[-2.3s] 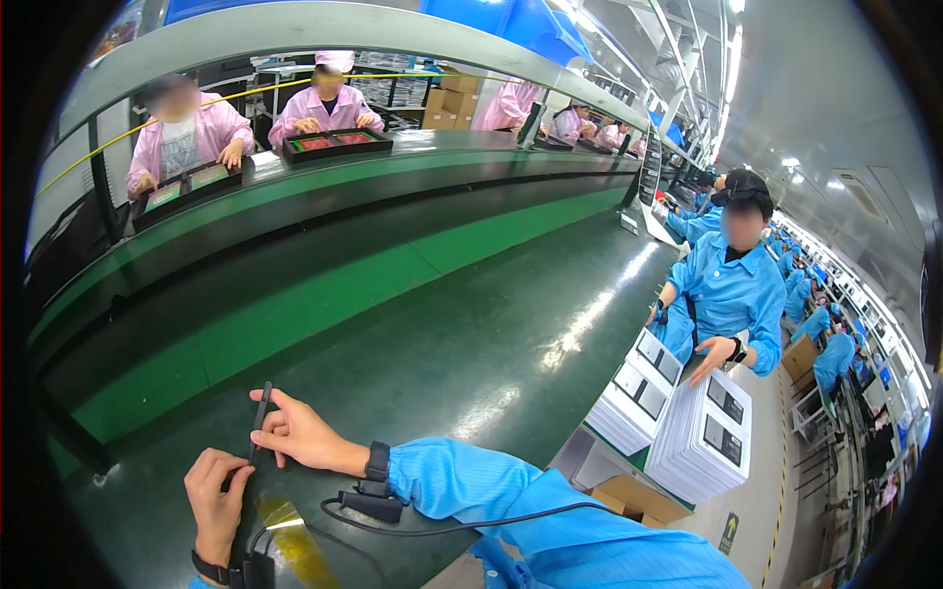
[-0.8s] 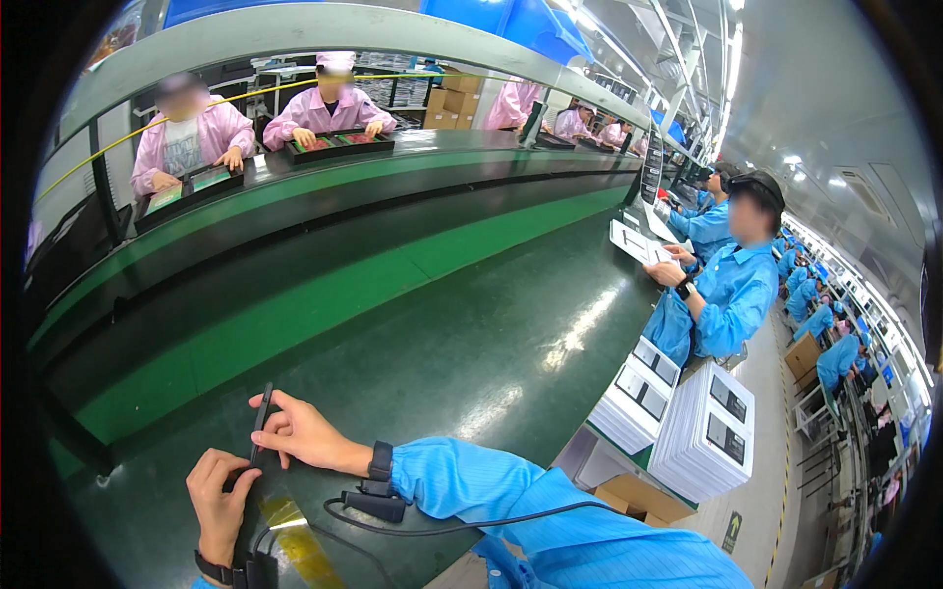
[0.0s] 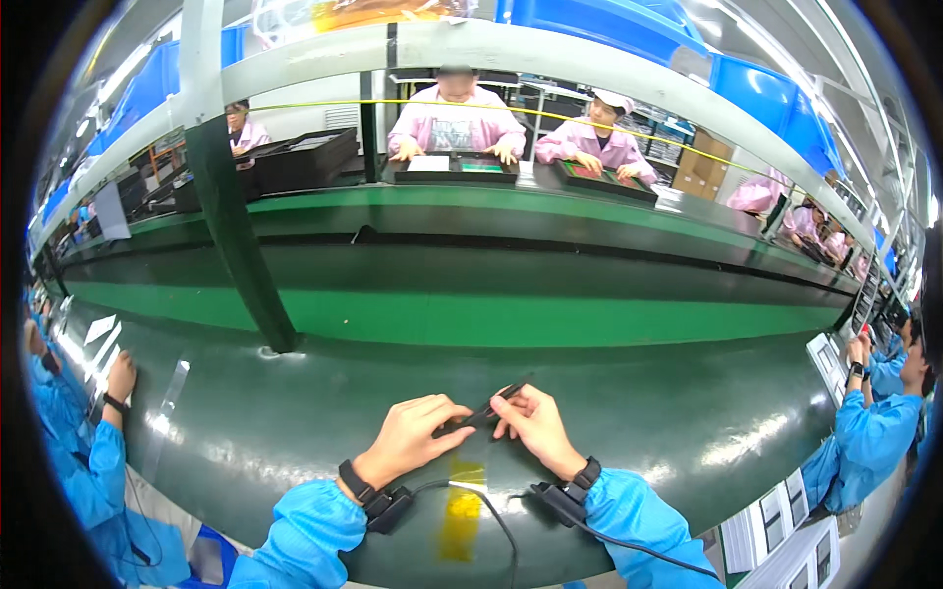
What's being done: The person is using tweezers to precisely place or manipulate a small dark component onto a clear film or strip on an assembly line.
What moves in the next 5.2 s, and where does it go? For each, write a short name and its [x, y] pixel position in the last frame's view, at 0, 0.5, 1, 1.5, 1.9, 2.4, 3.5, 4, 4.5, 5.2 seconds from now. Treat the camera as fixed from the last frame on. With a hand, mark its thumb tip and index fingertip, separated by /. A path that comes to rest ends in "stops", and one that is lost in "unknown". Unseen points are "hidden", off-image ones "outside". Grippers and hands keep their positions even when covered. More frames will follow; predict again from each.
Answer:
black tweezers: [485, 408] [505, 403] [501, 396] [503, 397] [506, 388] [513, 394] [511, 398] [511, 395] [520, 393] [501, 401]
left hand: [469, 429]/[466, 417] [477, 424]/[474, 418] [469, 412]/[461, 404] [482, 420]/[475, 413] [481, 408]/[479, 403] [481, 419]/[476, 416] [474, 430]/[469, 421] [471, 417]/[464, 414] [470, 419]/[463, 401] [470, 418]/[463, 409]
right hand: [496, 402]/[492, 396] [512, 399]/[509, 397] [528, 382]/[520, 384] [524, 391]/[520, 388] [524, 379]/[519, 377] [515, 391]/[513, 385] [512, 392]/[518, 389] [519, 390]/[520, 387] [527, 381]/[520, 381] [502, 405]/[504, 391]

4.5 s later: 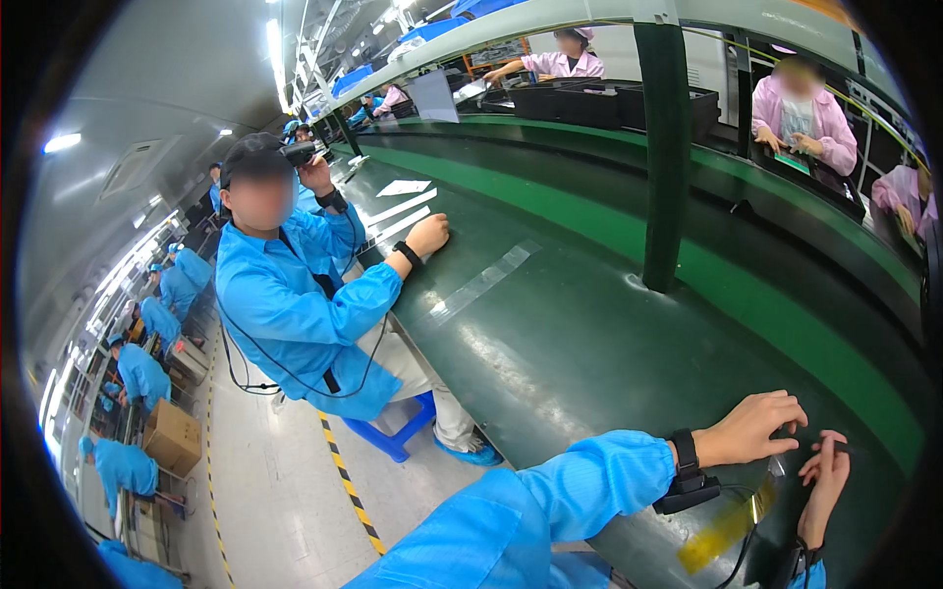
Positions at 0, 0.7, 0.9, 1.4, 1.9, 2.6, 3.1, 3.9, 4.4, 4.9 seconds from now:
black tweezers: [819, 446] [813, 446] [809, 448] [816, 448] [814, 444] [815, 444] [810, 446] [820, 444] [829, 437] [807, 431]
left hand: [790, 448]/[796, 428] [788, 447]/[789, 435] [786, 452]/[783, 442] [784, 457]/[788, 439] [786, 451]/[788, 442] [788, 440]/[790, 429] [788, 449]/[787, 440] [774, 443]/[785, 424] [776, 457]/[793, 433] outside
right hand: [832, 438]/[825, 434] [809, 449]/[814, 437] [806, 450]/[809, 441] [811, 446]/[813, 440] [810, 446]/[812, 436] [809, 446]/[813, 435] [808, 447]/[810, 441] [820, 432]/[813, 435] [837, 427]/[820, 437] [805, 429]/[791, 434]

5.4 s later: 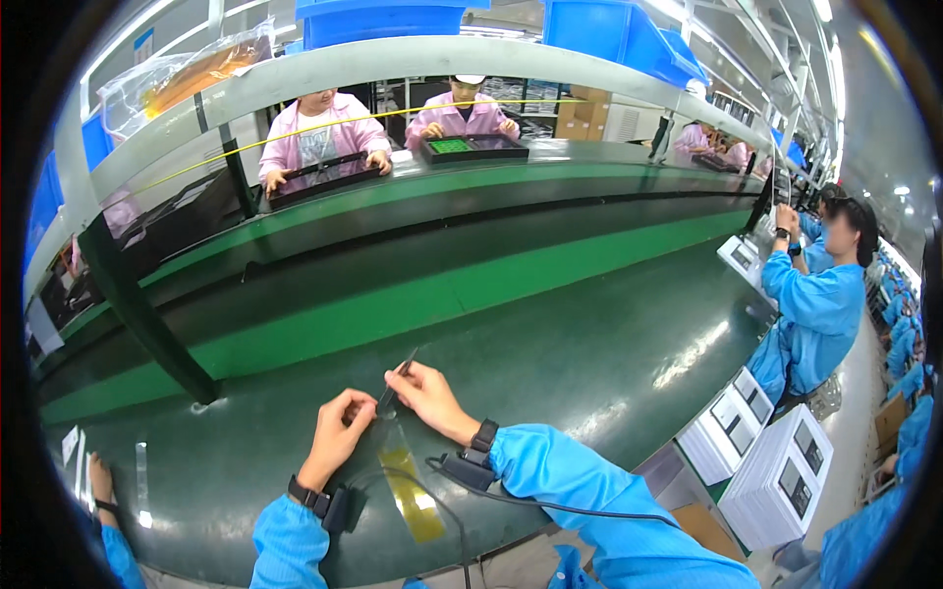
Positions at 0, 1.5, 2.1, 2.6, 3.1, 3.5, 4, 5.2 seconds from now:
left hand: [375, 409]/[373, 403] [377, 410]/[375, 402] [345, 409]/[344, 404] [352, 411]/[348, 409] [357, 410]/[353, 407] [356, 414]/[353, 409] [369, 414]/[364, 402] [373, 405]/[373, 400]
right hand: [390, 375]/[392, 384] [383, 398]/[379, 389] [371, 387]/[374, 396] [375, 380]/[376, 388] [377, 381]/[380, 390] [380, 383]/[376, 384] [380, 391]/[376, 387] [388, 388]/[391, 386]

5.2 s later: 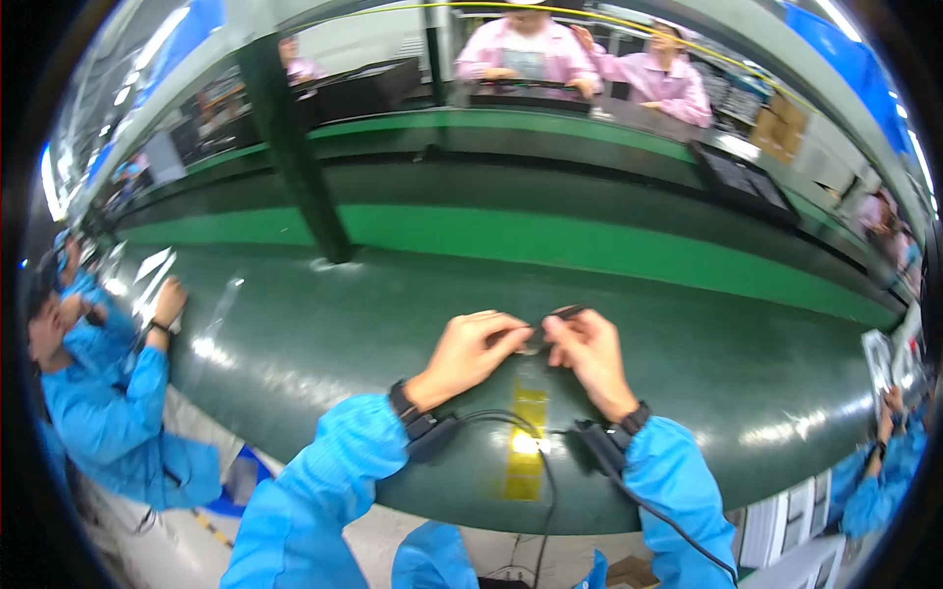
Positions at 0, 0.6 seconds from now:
left hand: [525, 333]/[524, 328] [498, 330]/[499, 321]
right hand: [549, 322]/[550, 321] [528, 315]/[530, 308]

